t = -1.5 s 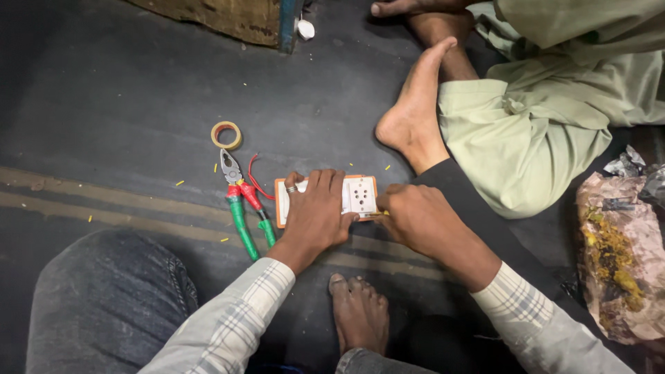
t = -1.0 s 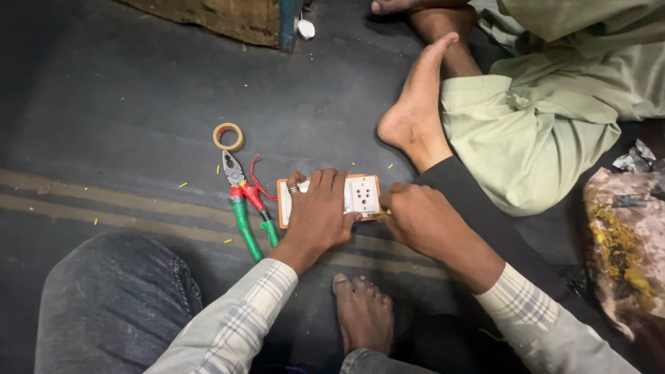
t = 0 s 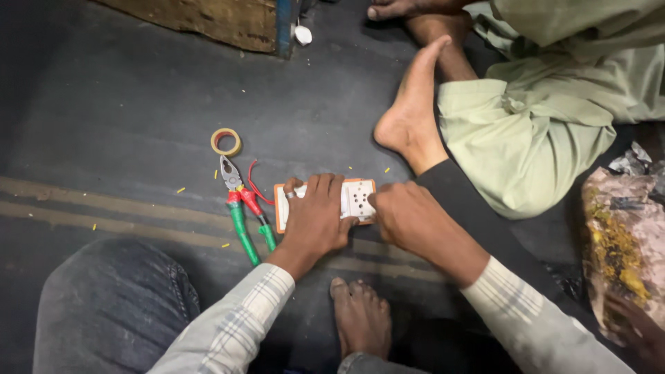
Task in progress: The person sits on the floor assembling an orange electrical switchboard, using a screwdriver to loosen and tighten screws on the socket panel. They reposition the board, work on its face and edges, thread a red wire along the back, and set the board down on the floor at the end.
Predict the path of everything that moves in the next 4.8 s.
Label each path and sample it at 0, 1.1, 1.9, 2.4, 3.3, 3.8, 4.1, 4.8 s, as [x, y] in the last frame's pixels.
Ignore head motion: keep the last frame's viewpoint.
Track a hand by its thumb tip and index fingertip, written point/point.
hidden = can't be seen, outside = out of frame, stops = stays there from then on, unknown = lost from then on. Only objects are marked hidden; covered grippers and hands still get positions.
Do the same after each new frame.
yellow screwdriver: hidden hidden [414, 274] [406, 271] [356, 241] [342, 232] [336, 229] hidden
left hand: [353, 222]/[341, 179] [352, 219]/[339, 176] [284, 145]/[280, 146] [299, 171]/[283, 162] [316, 227]/[309, 175] [323, 224]/[312, 178] stops
right hand: [380, 216]/[385, 214] [387, 215]/[389, 213] [407, 272]/[409, 267] [399, 270]/[401, 266] [352, 246]/[360, 238] [342, 245]/[347, 239] [336, 265]/[338, 232] [348, 217]/[341, 206]

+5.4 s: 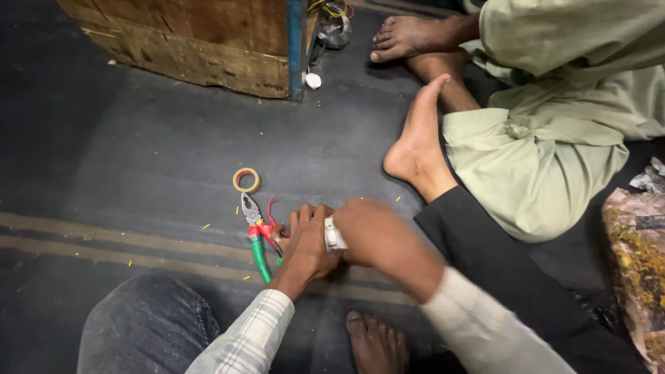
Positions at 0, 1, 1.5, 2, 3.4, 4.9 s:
orange and white switchboard: [334, 234] [337, 236] [337, 236] [351, 280] [352, 284] [355, 275]
yellow screwdriver: hidden [398, 236] [385, 222] [404, 274] [403, 265] [381, 265]
left hand: [344, 254]/[332, 211] [330, 278]/[329, 212] [309, 263]/[311, 222] [323, 286]/[300, 237] [339, 286]/[324, 259] [336, 302]/[346, 247]
right hand: [346, 247]/[342, 231] [395, 237]/[398, 233] [371, 223]/[387, 215] [384, 287]/[398, 280] [378, 289]/[393, 263] [372, 267]/[375, 258]

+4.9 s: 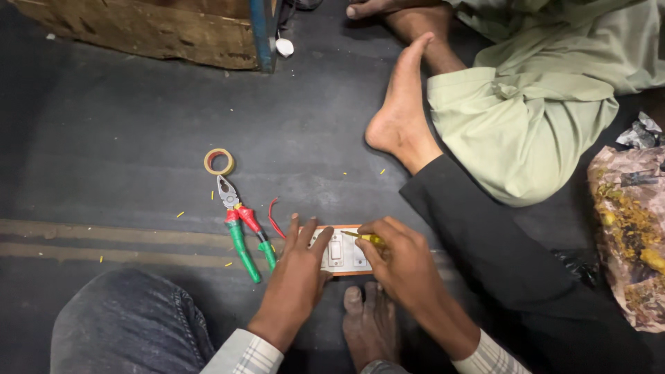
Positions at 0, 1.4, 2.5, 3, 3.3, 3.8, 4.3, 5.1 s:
orange and white switchboard: [343, 251] [343, 245] [346, 248] [343, 255] [351, 254] [397, 265] [394, 266] [400, 253]
yellow screwdriver: [368, 239] hidden hidden [347, 254] hidden hidden hidden hidden
red wire: [273, 218] [273, 218] [273, 218] [280, 232] [284, 241] [306, 231] [302, 237] [301, 225]
left hand: [326, 278]/[332, 224] [320, 264]/[328, 223] [291, 252]/[303, 214] [285, 252]/[301, 213] [287, 247]/[290, 217] [281, 228]/[279, 234] [278, 223]/[271, 227] [284, 232]/[282, 218]
right hand: [358, 242]/[361, 233] [351, 221]/[352, 217] [391, 246]/[385, 232] [351, 295]/[337, 223] [360, 286]/[348, 226] [399, 204]/[397, 175] [542, 228]/[553, 197] [572, 270]/[563, 250]

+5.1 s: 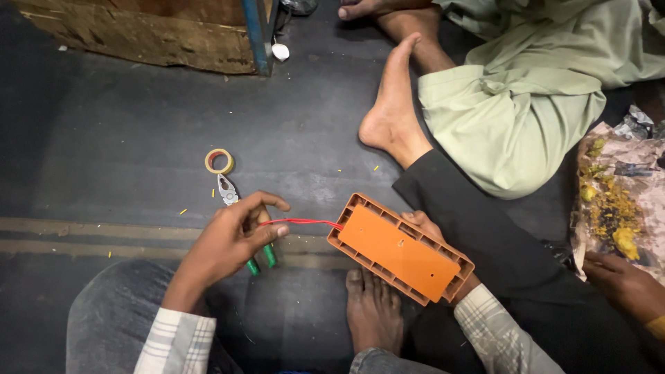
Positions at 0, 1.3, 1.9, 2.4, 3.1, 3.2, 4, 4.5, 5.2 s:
orange and white switchboard: [400, 250] [365, 250] [392, 237] [394, 241] [389, 245] [389, 245] [402, 240] [391, 245] [345, 246]
red wire: [299, 221] [307, 223] [306, 193] [310, 198] [303, 208] [303, 207] [316, 197] [308, 208] [287, 204]
left hand: [283, 229]/[282, 216] [296, 225]/[289, 244] [281, 205]/[291, 209] [300, 208]/[299, 196] [276, 199]/[282, 198] [274, 199]/[281, 199] [272, 177]/[287, 192] [284, 202]/[288, 208] [263, 201]/[262, 204]
right hand: [570, 263]/[561, 243] [566, 271]/[560, 262] [579, 255]/[569, 241] [514, 263]/[507, 247] [342, 292]/[355, 280] [343, 291]/[355, 280] [342, 286]/[356, 277] [344, 285]/[358, 277] [340, 253]/[359, 221]

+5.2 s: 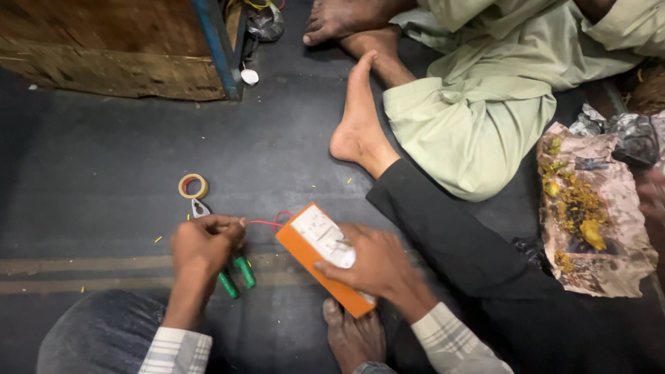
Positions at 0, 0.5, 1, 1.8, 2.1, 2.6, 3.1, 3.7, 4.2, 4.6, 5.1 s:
orange and white switchboard: [326, 260] [323, 237] [321, 244] [324, 225] [329, 227] [309, 222] [309, 221] [337, 228] [339, 234] [332, 234] [329, 235]
yellow screwdriver: [344, 243] [337, 237] [333, 244] [371, 232] [385, 227] hidden hidden hidden [377, 271] [398, 251] [401, 252]
small white fuse cover: hidden hidden hidden [339, 226] [339, 226] [339, 226] [339, 226] [329, 244] [341, 238] [369, 222] [371, 226]
red wire: [266, 222] [266, 222] [267, 229] [346, 190] stops
left hand: [243, 221]/[243, 225] [239, 229]/[242, 231] [242, 230]/[244, 231] [278, 246]/[272, 203] [311, 243]/[281, 200] [286, 210]/[266, 189] [334, 257]/[284, 210] [332, 279]/[317, 213] [332, 290]/[325, 215] [317, 283]/[318, 212] [309, 283]/[312, 213]
right hand: [323, 267]/[341, 233] [318, 262]/[339, 211] [318, 273]/[337, 216] [340, 249]/[345, 204] [377, 247]/[386, 220] [360, 278]/[348, 271] [335, 243]/[332, 224] [324, 251]/[332, 239] [343, 239]/[341, 232] [383, 223]/[362, 213] [386, 225]/[361, 214]

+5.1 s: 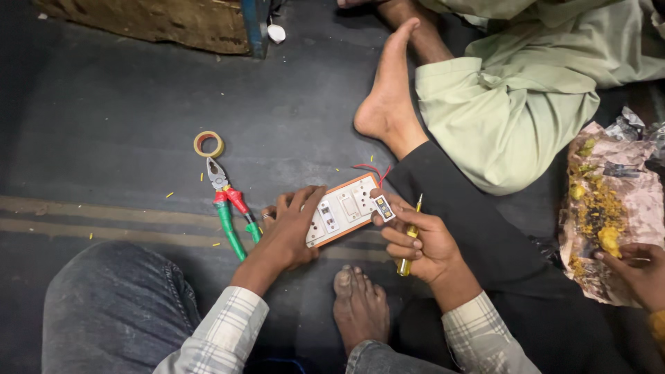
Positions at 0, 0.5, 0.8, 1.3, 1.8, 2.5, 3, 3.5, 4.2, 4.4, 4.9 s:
small white fuse cover: [383, 208] [380, 211] [379, 211] [366, 209] [332, 212] [330, 214] [331, 215] [322, 214] [318, 220] stops
left hand: [313, 257]/[324, 188] [313, 258]/[321, 190] [314, 259]/[321, 189] [315, 257]/[307, 191] [319, 255]/[311, 196] [319, 256]/[310, 195] [323, 254]/[312, 194] [315, 212]/[310, 196] [315, 213]/[307, 198] stops
right hand: [400, 209]/[374, 195] [397, 214]/[372, 197] [397, 214]/[371, 197] [373, 216]/[368, 206] [331, 221]/[338, 206] [325, 224]/[335, 211] [330, 227]/[334, 211] [322, 228]/[326, 216] [325, 226]/[323, 215] [323, 226]/[323, 213] [324, 232]/[320, 211]

